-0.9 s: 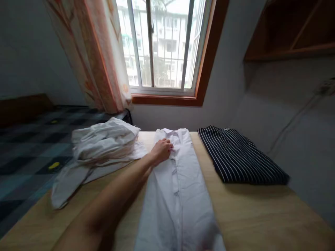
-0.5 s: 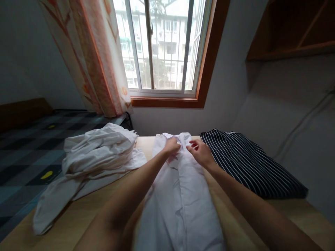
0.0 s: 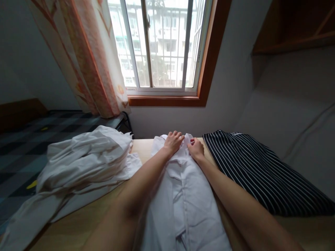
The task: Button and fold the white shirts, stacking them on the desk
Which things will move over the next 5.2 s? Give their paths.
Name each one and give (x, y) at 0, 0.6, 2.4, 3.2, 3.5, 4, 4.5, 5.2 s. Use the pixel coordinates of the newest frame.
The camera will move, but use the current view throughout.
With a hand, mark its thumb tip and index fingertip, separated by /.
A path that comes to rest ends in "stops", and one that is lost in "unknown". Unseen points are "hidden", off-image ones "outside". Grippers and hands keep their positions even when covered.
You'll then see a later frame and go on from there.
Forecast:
white collared shirt: (181, 192) (184, 191) hidden hidden outside (176, 199) (175, 202) (175, 203)
left hand: (181, 141)/(183, 140) (184, 135)/(183, 139) unknown
right hand: (189, 145)/(189, 142) (181, 145)/(183, 141) unknown

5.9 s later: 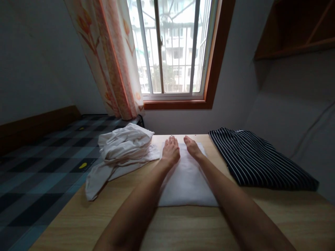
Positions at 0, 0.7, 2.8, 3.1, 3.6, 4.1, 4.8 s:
white collared shirt: (185, 174) (187, 175) (253, 148) (255, 147) (254, 147) (250, 152) (250, 152)
left hand: (178, 148)/(176, 139) (176, 150)/(171, 143) (233, 155)/(222, 149) (237, 145)/(230, 136) (261, 170)/(242, 155) (257, 183)/(242, 163) (123, 143)/(107, 140)
right hand: (184, 140)/(184, 137) (190, 152)/(196, 145) (275, 150)/(275, 147) (274, 140)/(277, 137) (235, 147)/(232, 141) (256, 147)/(257, 144) (243, 163)/(242, 156)

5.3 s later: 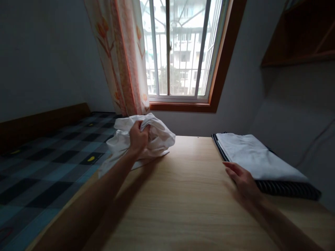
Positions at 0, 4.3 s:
white long-sleeved shirt: (147, 136) (189, 172)
left hand: (149, 125)/(148, 124) (154, 114)/(150, 115)
right hand: (225, 168)/(223, 164) (228, 125)/(234, 115)

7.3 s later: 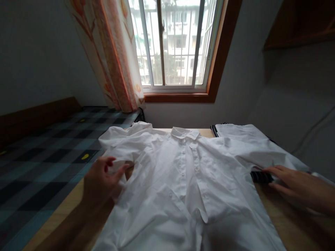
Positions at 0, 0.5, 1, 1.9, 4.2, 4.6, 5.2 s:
white long-sleeved shirt: (184, 188) (180, 189) (184, 187) (190, 186) hidden hidden (192, 186)
left hand: (126, 167)/(117, 162) (93, 128)/(94, 130) unknown

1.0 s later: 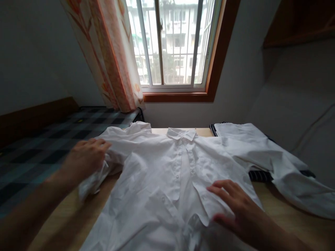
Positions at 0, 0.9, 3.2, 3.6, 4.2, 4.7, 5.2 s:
white long-sleeved shirt: (183, 188) (189, 186) hidden hidden (190, 187) (190, 176) (188, 170)
right hand: (213, 215)/(207, 194) (210, 197)/(209, 200) unknown

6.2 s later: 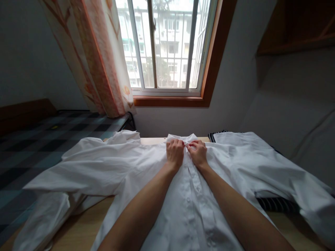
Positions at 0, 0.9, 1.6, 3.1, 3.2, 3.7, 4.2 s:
left hand: (184, 144)/(183, 146) (184, 146)/(186, 148) (183, 146)/(183, 146) (170, 141)/(166, 138) (168, 142)/(163, 141) (169, 134)/(165, 134) (190, 157)/(193, 150)
right hand: (187, 145)/(187, 146) (187, 146)/(186, 146) (186, 146)/(185, 148) (194, 145)/(197, 143) (197, 140)/(200, 136) (201, 145)/(202, 143) (195, 141)/(197, 143)

